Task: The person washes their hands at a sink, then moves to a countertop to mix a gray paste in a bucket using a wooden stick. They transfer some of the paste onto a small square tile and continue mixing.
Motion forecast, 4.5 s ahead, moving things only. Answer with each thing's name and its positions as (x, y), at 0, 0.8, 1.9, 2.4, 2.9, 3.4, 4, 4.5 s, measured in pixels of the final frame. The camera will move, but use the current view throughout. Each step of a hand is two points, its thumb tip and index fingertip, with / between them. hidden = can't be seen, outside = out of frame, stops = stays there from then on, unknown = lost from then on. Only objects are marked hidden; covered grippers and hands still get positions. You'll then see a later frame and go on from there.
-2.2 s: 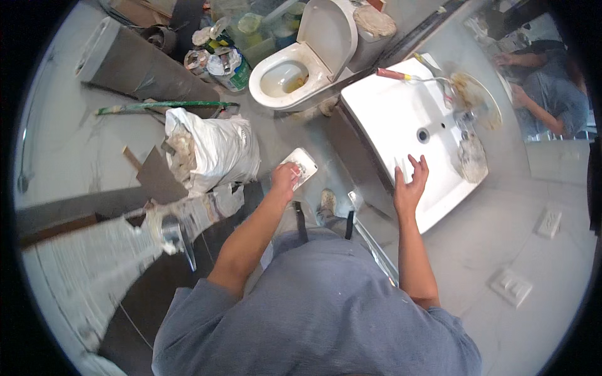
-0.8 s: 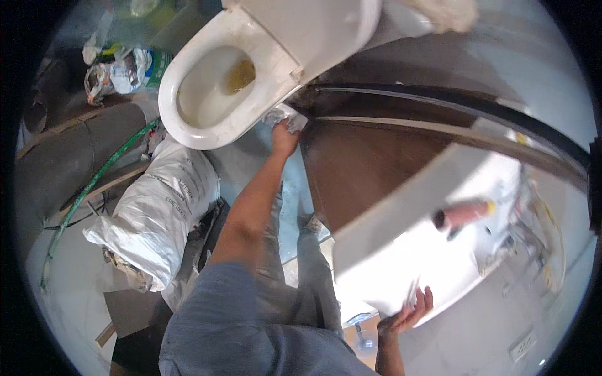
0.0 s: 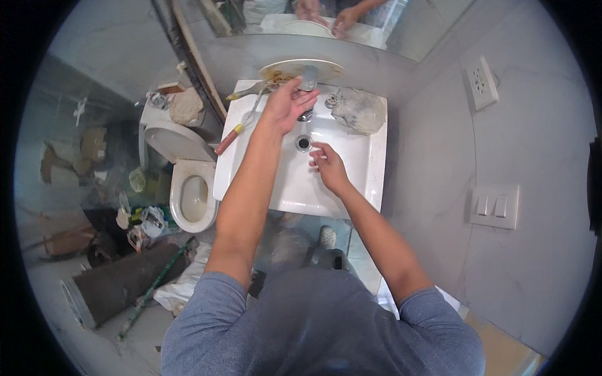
chrome faucet lever: (309, 79) (298, 99) (298, 99) hidden hidden hidden hidden hidden
left hand: (298, 78)/(304, 83) (296, 160)/(307, 152) (349, 216)/(344, 215) (406, 292)/(401, 285) (418, 254)/(415, 252) (458, 280)/(456, 279) (479, 284)/(477, 282) (487, 287)/(484, 289)
right hand: (316, 158)/(312, 145) (285, 150)/(293, 143) (348, 333)/(343, 335) (368, 342)/(370, 340) (375, 352)/(373, 352) (398, 341)/(397, 341) (443, 336)/(439, 341) (444, 341)/(444, 343)

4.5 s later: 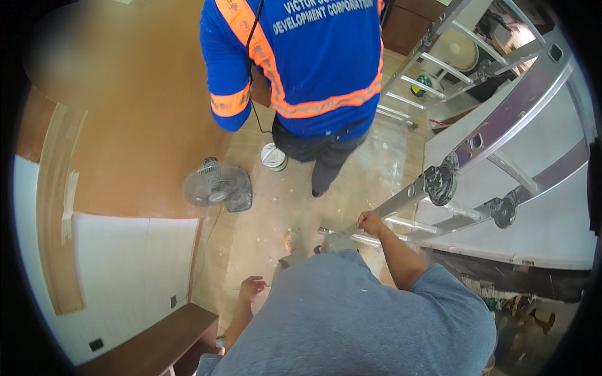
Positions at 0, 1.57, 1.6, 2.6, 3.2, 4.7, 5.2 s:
left hand: (260, 280)/(261, 275) (328, 17)/(326, 16) (327, 17)/(325, 17) (316, 20)/(313, 24) (316, 18)/(315, 26) (328, 38)/(326, 41) (319, 27)/(321, 31)
right hand: (358, 226)/(358, 223) (386, 78)/(384, 80) (385, 78)/(383, 80) (390, 72)/(389, 74) (404, 66)/(403, 69) (394, 95)/(390, 102) (404, 68)/(402, 71)

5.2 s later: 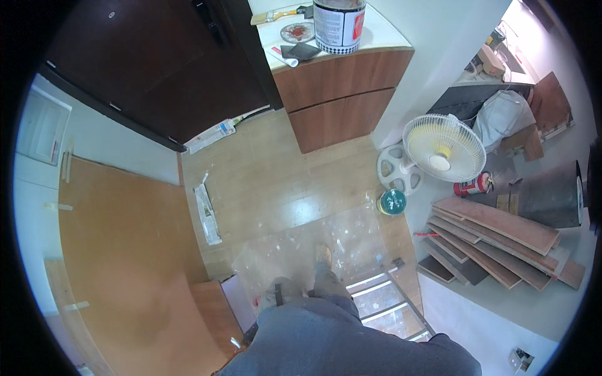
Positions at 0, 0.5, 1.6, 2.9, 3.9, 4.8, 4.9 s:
metal can of gray paste: (339, 24) (339, 24) (339, 24) (353, 20) stops
wooden mixing stick: outside outside outside outside (353, 5) outside outside
left hand: (241, 326)/(248, 327) (230, 270)/(234, 273) (197, 146)/(198, 149) outside/(359, 3) stops
right hand: (373, 340)/(372, 340) (355, 297)/(355, 297) (348, 151)/(348, 148) outside outside outside outside

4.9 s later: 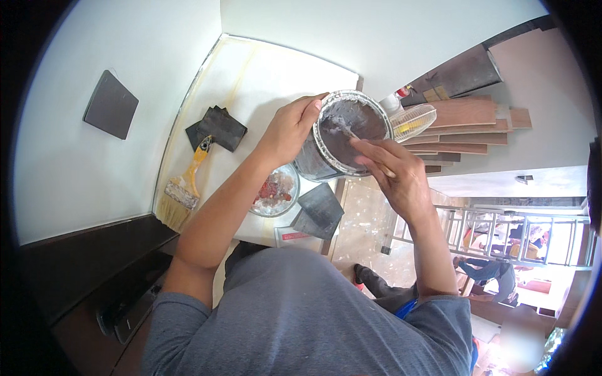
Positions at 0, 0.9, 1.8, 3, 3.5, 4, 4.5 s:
metal can of gray paste: (347, 135) (346, 138) (338, 135) (324, 136) stops
wooden mixing stick: (360, 144) (356, 150) (343, 137) (331, 128) (324, 136) (315, 139) (318, 135)
right hand: (359, 164)/(355, 142) (365, 159)/(361, 140) (365, 149)/(360, 142) (392, 139)/(388, 138) (383, 144)/(379, 145) (368, 147)/(358, 143) (382, 144)/(375, 143)

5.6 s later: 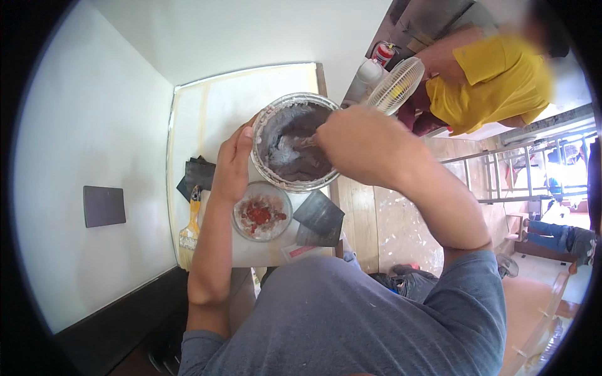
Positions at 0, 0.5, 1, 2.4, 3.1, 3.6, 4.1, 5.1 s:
metal can of gray paste: (296, 142) (296, 142) (286, 142) (290, 143) (291, 143) (288, 142) (296, 140) (281, 147)
wooden mixing stick: (307, 142) (306, 140) (294, 136) (295, 130) (302, 127) (286, 145) (296, 132) (290, 148)
left hand: (250, 127)/(265, 118) (250, 125)/(263, 115) (247, 104)/(264, 101) (239, 111)/(261, 118) (241, 110)/(265, 118) (242, 111)/(261, 117) (245, 108)/(265, 117) (234, 116)/(241, 132)
right hand: (334, 146)/(335, 146) (335, 144)/(336, 146) (338, 140)/(325, 137) (345, 119)/(330, 117) (360, 124)/(340, 117) (322, 141)/(320, 143) (337, 120)/(329, 119) (310, 129)/(312, 129)

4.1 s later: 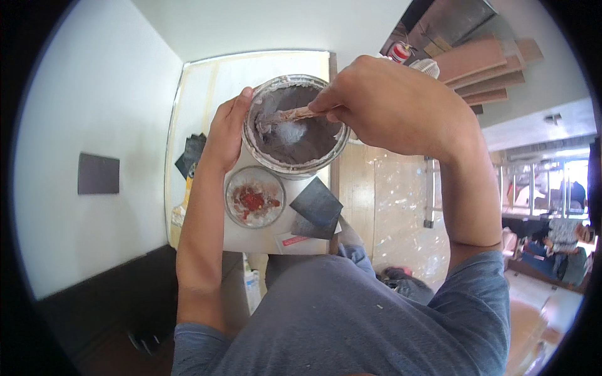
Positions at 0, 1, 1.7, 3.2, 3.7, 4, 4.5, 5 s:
metal can of gray paste: (296, 127) (281, 133) (279, 141) (284, 135) (278, 143) (280, 144) (277, 144) (272, 147)
wooden mixing stick: (294, 115) (288, 132) (276, 134) (288, 125) (283, 139) (287, 125) (277, 130) (276, 129)
left hand: (247, 89)/(268, 101) (235, 95)/(242, 114) (226, 106)/(236, 124) (233, 163)/(242, 156) (231, 171)/(238, 164) (230, 168)/(237, 163) (228, 167)/(234, 164) (222, 174)/(230, 169)
right hand: (338, 106)/(330, 105) (311, 116)/(313, 116) (303, 129)/(307, 128) (308, 107)/(305, 110) (300, 119)/(305, 117) (293, 93)/(292, 99) (279, 104)/(275, 108) (270, 90)/(264, 94)

